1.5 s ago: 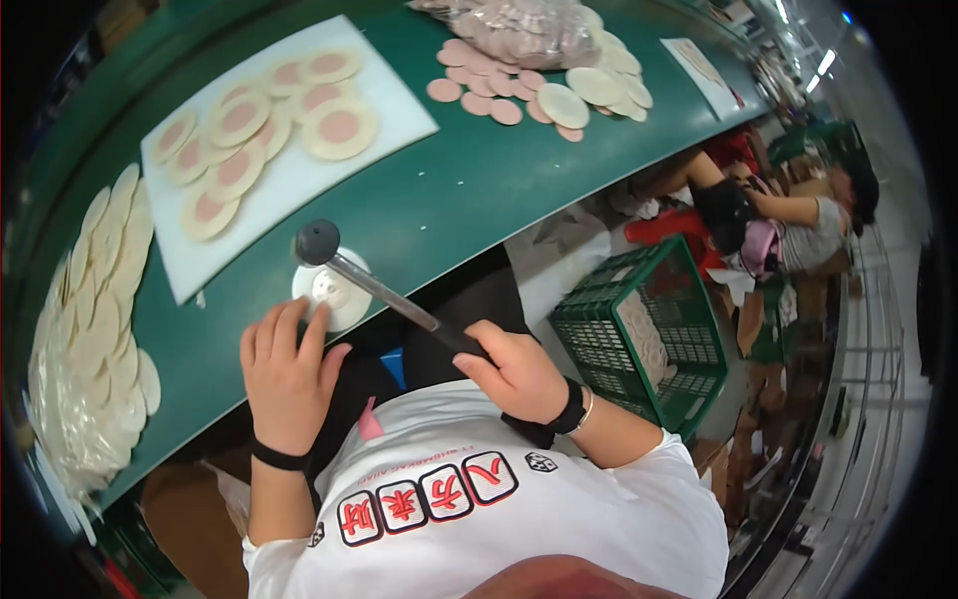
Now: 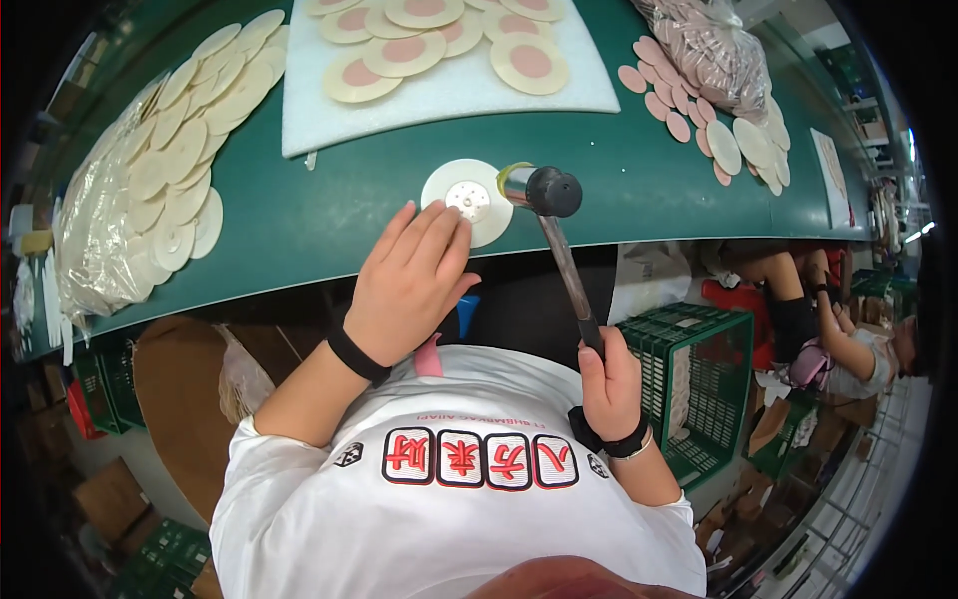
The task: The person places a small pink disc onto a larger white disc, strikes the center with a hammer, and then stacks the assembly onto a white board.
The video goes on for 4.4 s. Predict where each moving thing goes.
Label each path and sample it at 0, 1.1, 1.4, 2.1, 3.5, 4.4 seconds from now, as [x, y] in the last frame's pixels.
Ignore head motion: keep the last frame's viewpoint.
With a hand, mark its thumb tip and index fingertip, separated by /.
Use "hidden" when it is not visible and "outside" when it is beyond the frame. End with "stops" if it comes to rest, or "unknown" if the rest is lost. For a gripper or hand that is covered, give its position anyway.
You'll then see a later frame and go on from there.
hammer with black grip: [566, 262] [544, 233] [534, 229] [506, 249] [543, 249] [550, 228]
white disc with pink center: [467, 202] [469, 202] [467, 202] [469, 204] [465, 202] [447, 188]
left hand: [463, 279]/[467, 225] [459, 279]/[463, 229] [455, 281]/[459, 236] [444, 283]/[452, 245] [435, 275]/[449, 238] [442, 272]/[444, 223]
right hand: [577, 348]/[582, 338] [577, 322]/[589, 314] [571, 320]/[582, 314] [558, 328]/[570, 322] [577, 333]/[592, 330] [576, 319]/[586, 317]

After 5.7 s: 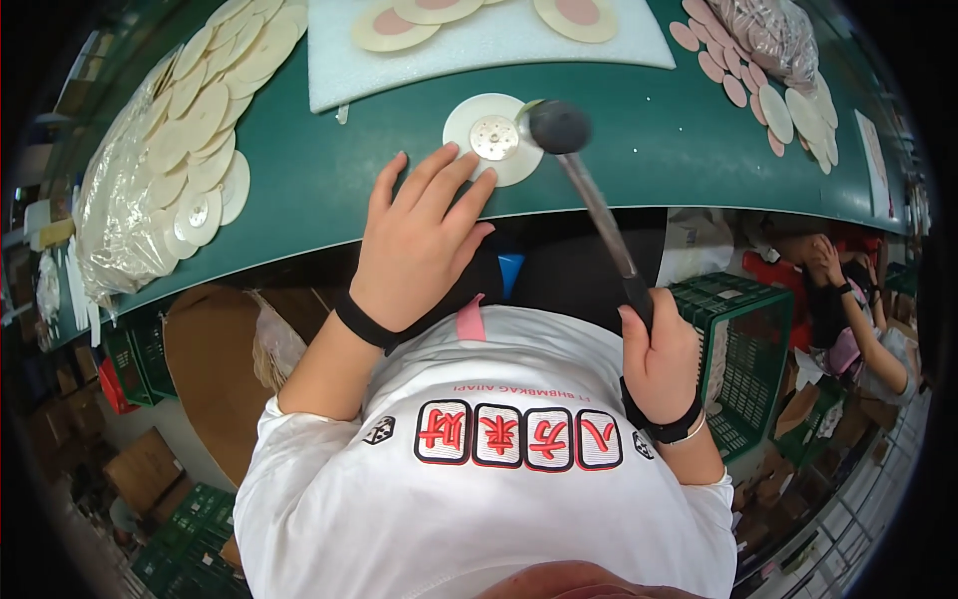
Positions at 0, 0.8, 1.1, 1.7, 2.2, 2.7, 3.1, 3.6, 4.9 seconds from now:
hammer with black grip: [600, 214] [728, 80] [723, 82] [713, 76] [710, 81] [707, 81] [704, 79] [703, 78] [684, 90]
white disc with pink center: [494, 139] [500, 142] [442, 100] [438, 114] [317, 38] outside stops
large white disc: hidden hidden hidden hidden hidden hidden [207, 115] [283, 109] [516, 154]
left hand: [477, 230]/[493, 177] [499, 189]/[515, 136] [371, 94]/[428, 78] [364, 102]/[427, 90] [312, 47]/[301, 20] [257, 45]/[242, 31] [225, 127]/[208, 112] [228, 115]/[238, 90] [480, 136]/[507, 116]
right hand: [623, 307]/[636, 302] [712, 165]/[693, 172] [714, 157]/[692, 167] [711, 151]/[689, 164] [708, 153]/[689, 171] [704, 153]/[686, 170] [704, 154]/[686, 169] [691, 157]/[679, 163] [726, 130]/[729, 115]

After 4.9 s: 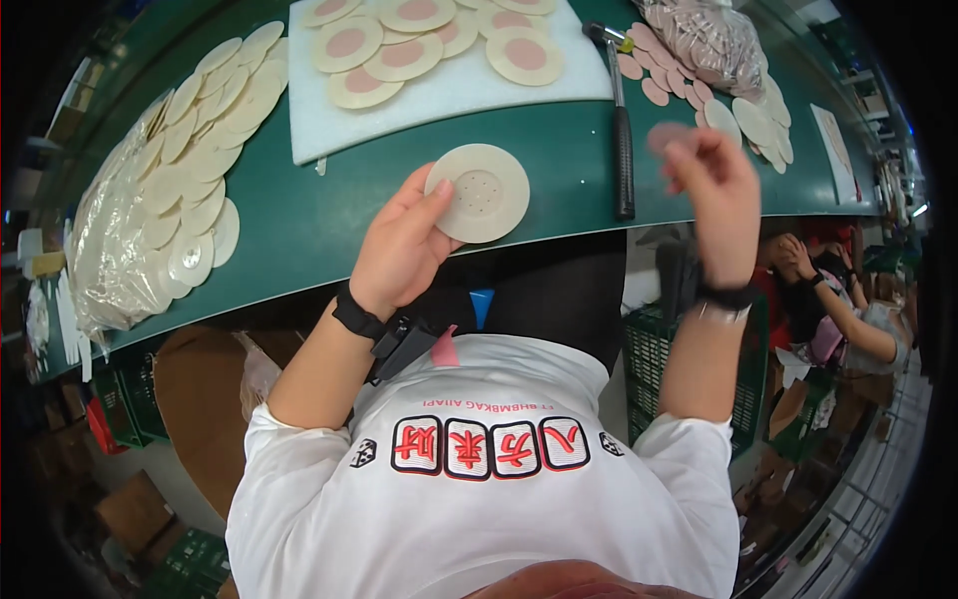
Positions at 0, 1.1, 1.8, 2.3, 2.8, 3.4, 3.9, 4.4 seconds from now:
large white disc: [477, 193] [495, 256] [508, 284] [502, 290] [493, 295] [493, 301] [504, 282] [502, 269]
small pink disc: [671, 141] [498, 268] hidden hidden hidden hidden [502, 294] [500, 278]
left hand: [444, 179]/[468, 159] [474, 271]/[490, 245] [480, 289]/[490, 275] [482, 292]/[489, 278] [476, 292]/[484, 282] [475, 297]/[484, 286] [488, 289]/[494, 278] [479, 269]/[486, 255]
right hand: [671, 149]/[674, 135] [521, 266]/[537, 256] [532, 289]/[553, 289] [526, 291]/[549, 294] [517, 293]/[538, 300] [519, 290]/[536, 269] [518, 290]/[522, 274] [516, 275]/[518, 263]

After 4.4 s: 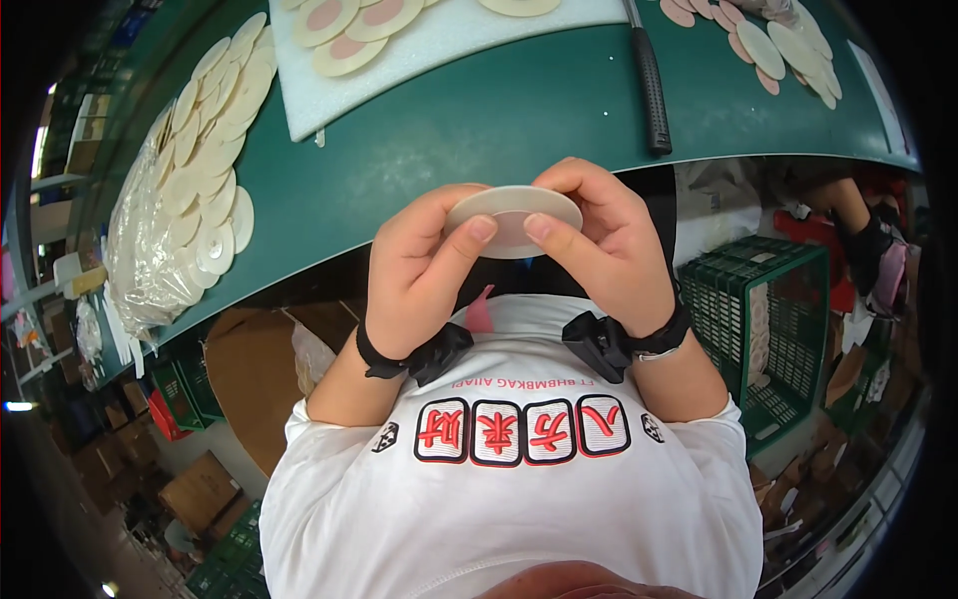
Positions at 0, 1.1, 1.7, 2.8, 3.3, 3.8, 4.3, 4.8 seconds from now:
hammer with black grip: [641, 39] [648, 39] [603, 172] [582, 169] [573, 171] [621, 172] [633, 184] [619, 201]
large white disc: [513, 219] [498, 144] stops
left hand: [488, 221]/[495, 205] [472, 203]/[499, 168] [483, 217]/[495, 175] [480, 221]/[499, 171] [480, 225]/[498, 173] [480, 224]/[498, 172] [473, 219]/[502, 170] [477, 220]/[490, 175]
right hand: [529, 224]/[531, 211] [662, 87]/[679, 70] [654, 269]/[649, 275] [638, 266]/[643, 264] [620, 260]/[631, 254] [644, 262]/[647, 265] [663, 279]/[666, 285] [657, 297]/[661, 295]

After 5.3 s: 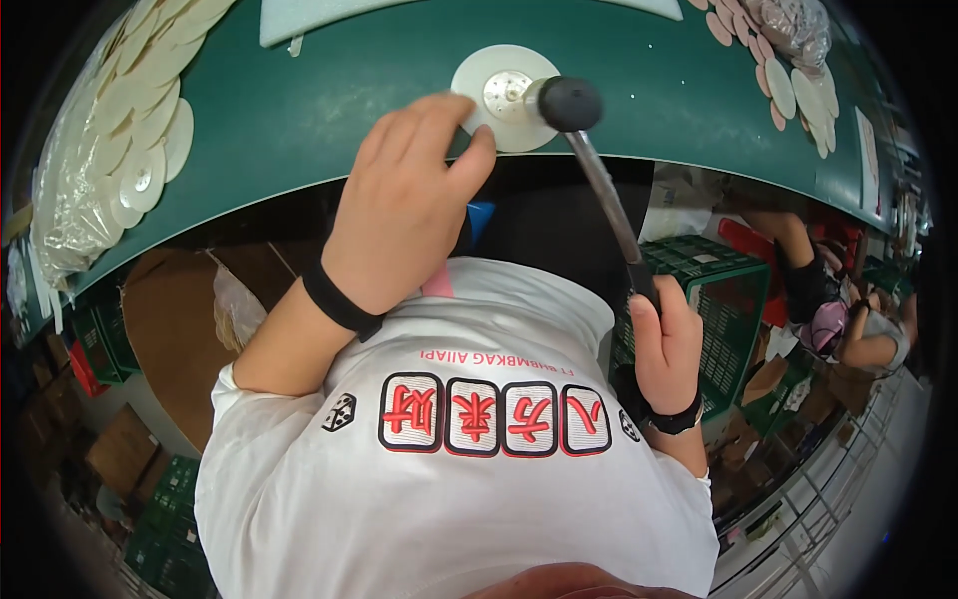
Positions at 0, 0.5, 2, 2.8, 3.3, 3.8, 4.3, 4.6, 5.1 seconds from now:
hammer with black grip: [606, 198] [615, 175] [606, 178] [608, 196] [592, 177] [709, 131] [751, 67] [728, 53] [724, 50]
large white disc: [507, 97] [493, 83] [481, 76] [484, 75] [479, 75] [485, 72] [426, 44] [425, 54] [413, 64]
small pink disc: hidden hidden hidden hidden hidden hidden [434, 44] [425, 50] [409, 61]
left hand: [454, 170]/[486, 132] [452, 169]/[493, 123] [446, 165]/[460, 115] [440, 170]/[466, 117] [440, 168]/[459, 122] [479, 150]/[488, 83] [416, 77]/[428, 26] [329, 42]/[414, 30] [383, 68]/[403, 43]
right hand: [633, 298]/[636, 301] [635, 281]/[628, 290] [627, 283]/[626, 284] [617, 287]/[613, 285] [617, 276]/[617, 272] [681, 233]/[661, 232] [732, 138]/[706, 138] [724, 125]/[698, 128] [723, 122]/[696, 126]

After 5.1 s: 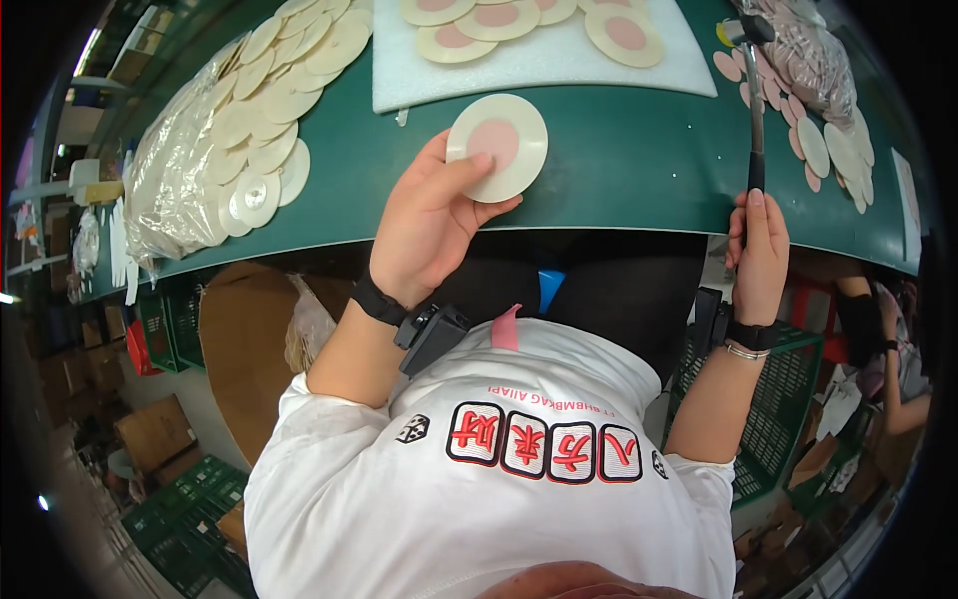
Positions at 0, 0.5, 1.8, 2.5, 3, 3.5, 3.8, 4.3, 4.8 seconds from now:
hammer with black grip: [756, 120] [781, 137] [759, 124] [703, 46] [696, 58] stops
large white disc: [497, 147] [517, 56] hidden hidden hidden hidden hidden hidden hidden
small pink disc: [494, 144] [517, 53] hidden hidden hidden hidden hidden hidden hidden
large white disc: [254, 198] [254, 198] [263, 194] [273, 184] [416, 227] [537, 166] [544, 155] [554, 164] [563, 192]
small pink disc: hidden hidden hidden hidden hidden [773, 105] [763, 91] [560, 172] [563, 208]
left hand: [474, 149]/[489, 127] [509, 52]/[492, 15] [272, 210]/[253, 188] [251, 213]/[247, 189] [371, 166]/[403, 160] [514, 152]/[525, 135] [526, 146]/[534, 124] [535, 180]/[538, 139] [543, 215]/[552, 174]
right hand: [758, 192]/[735, 198] [767, 198]/[741, 202] [734, 202]/[734, 186] [679, 92]/[697, 83] [764, 86]/[770, 69] [764, 104]/[775, 93] [760, 104]/[763, 95] [581, 187]/[592, 170] [587, 216]/[603, 203]

